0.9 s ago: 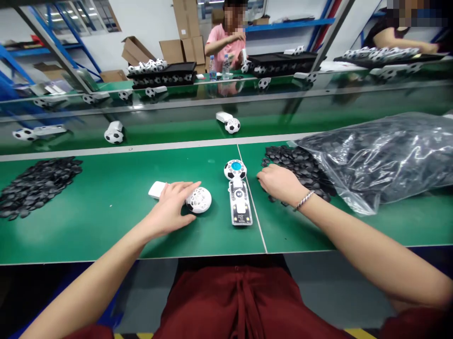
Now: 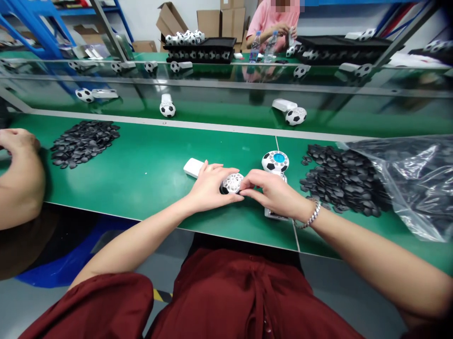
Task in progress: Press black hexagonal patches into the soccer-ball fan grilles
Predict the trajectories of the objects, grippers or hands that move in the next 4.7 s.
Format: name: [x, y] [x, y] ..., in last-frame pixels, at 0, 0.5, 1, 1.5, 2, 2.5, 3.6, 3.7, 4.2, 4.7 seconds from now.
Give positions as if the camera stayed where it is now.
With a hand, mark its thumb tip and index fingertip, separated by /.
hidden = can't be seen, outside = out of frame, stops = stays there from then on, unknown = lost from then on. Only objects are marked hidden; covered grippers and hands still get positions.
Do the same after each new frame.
white soccer-ball fan: [225, 182] [227, 182] [227, 188] [233, 187] stops
left hand: [243, 200]/[239, 173] [243, 196]/[239, 172] [245, 207]/[243, 178] [243, 211]/[244, 179] [231, 205]/[244, 183] [234, 205]/[242, 183] [239, 204]/[244, 183] stops
right hand: [243, 190]/[243, 193] [242, 189]/[244, 191] [255, 188]/[258, 188] [318, 182]/[314, 182] [320, 171]/[309, 171] [310, 171]/[303, 171] [241, 199]/[235, 198] [241, 200]/[237, 199] [241, 200]/[238, 201] [249, 197]/[242, 199]

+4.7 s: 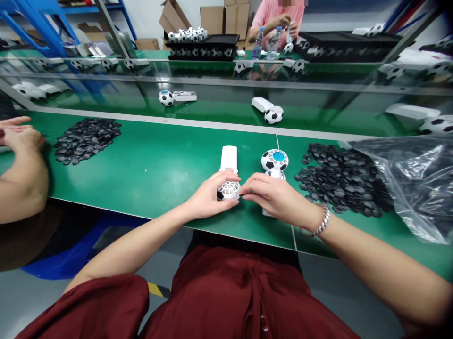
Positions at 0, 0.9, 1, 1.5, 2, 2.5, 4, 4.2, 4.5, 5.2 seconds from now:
white soccer-ball fan: [229, 184] [227, 182] [227, 181] [227, 177] [228, 178] [227, 176] [220, 183] stops
left hand: [236, 202]/[242, 182] [233, 201]/[241, 182] [233, 201]/[241, 182] [237, 200]/[242, 181] [236, 200]/[241, 181] [236, 200]/[241, 181] [219, 200]/[225, 175] [217, 198]/[225, 175] [218, 195]/[224, 174] [218, 194]/[224, 173]
right hand: [246, 196]/[239, 197] [238, 197]/[243, 200] [236, 197]/[242, 198] stops

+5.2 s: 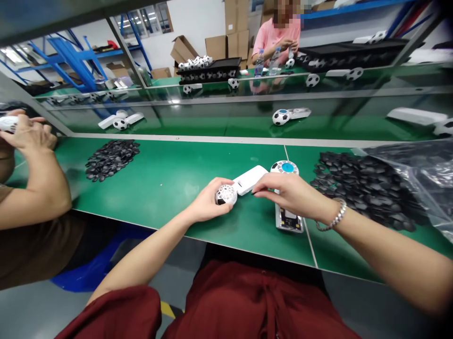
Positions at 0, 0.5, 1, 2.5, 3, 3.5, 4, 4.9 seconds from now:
white soccer-ball fan: [231, 192] [225, 192] [222, 189] [277, 118] stops
left hand: [229, 206]/[234, 185] [234, 207]/[234, 186] [234, 205]/[235, 188] [264, 162]/[283, 153] [266, 164]/[285, 161] stops
right hand: [257, 194]/[255, 196] [234, 199]/[238, 200] [233, 201]/[238, 200] [311, 165]/[291, 164] [307, 166]/[289, 166] [310, 164]/[291, 164] [316, 162]/[307, 152] [307, 167]/[289, 167]

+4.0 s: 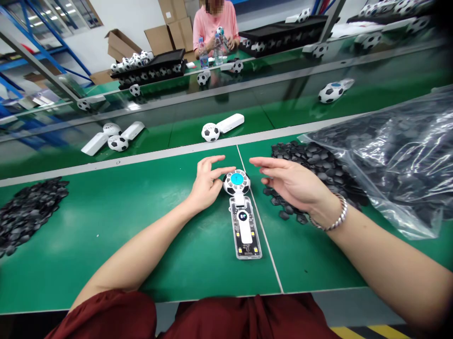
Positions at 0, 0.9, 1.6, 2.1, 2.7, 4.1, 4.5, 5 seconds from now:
soccer-ball fan with blue centre and clear handle: [241, 212] [242, 212] [243, 214] [243, 215] [242, 215] [242, 168] stops
white soccer-ball fan: [101, 137] [101, 137] [101, 137] [101, 137] [101, 137] [101, 137] [191, 114] [197, 129]
left hand: [215, 180]/[234, 170] [216, 180]/[235, 171] [216, 180]/[236, 172] [216, 182]/[236, 172] [216, 182]/[235, 171] [209, 169]/[210, 153] [197, 133]/[182, 120] [189, 146]/[185, 142]
right hand: [260, 171]/[250, 161] [254, 178]/[237, 179] [252, 179]/[237, 180] [268, 165]/[252, 156] [266, 168]/[257, 154] [238, 190]/[242, 153] [280, 162]/[287, 139] [309, 148]/[291, 146]

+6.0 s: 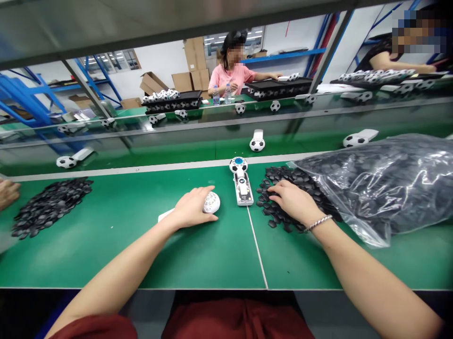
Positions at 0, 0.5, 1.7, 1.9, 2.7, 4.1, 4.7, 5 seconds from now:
white soccer-ball fan: [205, 204] [197, 204] [195, 205] [190, 204] [199, 203] [196, 205] [194, 205] [191, 204]
black hexagonal patch: hidden hidden [217, 211] [217, 212] [216, 214] [203, 214] stops
black hexagonal patch: hidden hidden hidden hidden hidden [224, 207] [216, 219] [216, 218]
left hand: [215, 219]/[214, 188] [207, 218]/[207, 192] [214, 220]/[213, 195] [218, 224]/[214, 195] [218, 218]/[215, 198] stops
right hand: [271, 194]/[268, 193] [270, 194]/[268, 194] [222, 213]/[217, 212] [218, 217]/[212, 219] [219, 212]/[217, 199] [227, 208]/[226, 208] [219, 218]/[219, 221] [219, 217]/[222, 219]

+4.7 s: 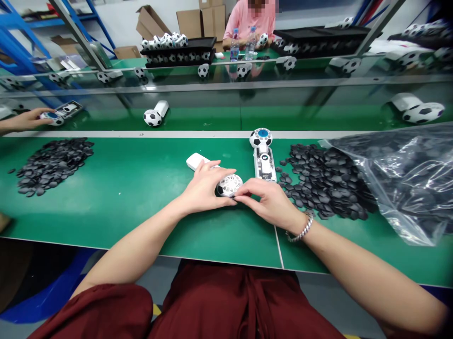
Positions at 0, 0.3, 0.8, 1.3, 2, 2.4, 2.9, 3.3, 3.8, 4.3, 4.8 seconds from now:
black hexagonal patch: [234, 197] [234, 196] [235, 192] [233, 192] [233, 195] [228, 197] [217, 198] [216, 192] hidden hidden hidden
left hand: [237, 204]/[235, 172] [236, 201]/[235, 172] [236, 197]/[234, 171] [233, 197]/[234, 171] [236, 201]/[236, 174] [238, 202]/[240, 178] [224, 206]/[244, 183] [223, 198]/[238, 178] [232, 201]/[239, 181] [231, 198]/[238, 181] [231, 201]/[239, 185]
right hand: [238, 196]/[237, 199] [238, 195]/[240, 198] [237, 192]/[240, 193] [237, 192]/[240, 187] [282, 162]/[281, 164] [281, 165]/[277, 170] [252, 184]/[240, 181] [243, 192]/[240, 192] [234, 195]/[235, 196] [234, 193]/[239, 194] [268, 167]/[273, 169]

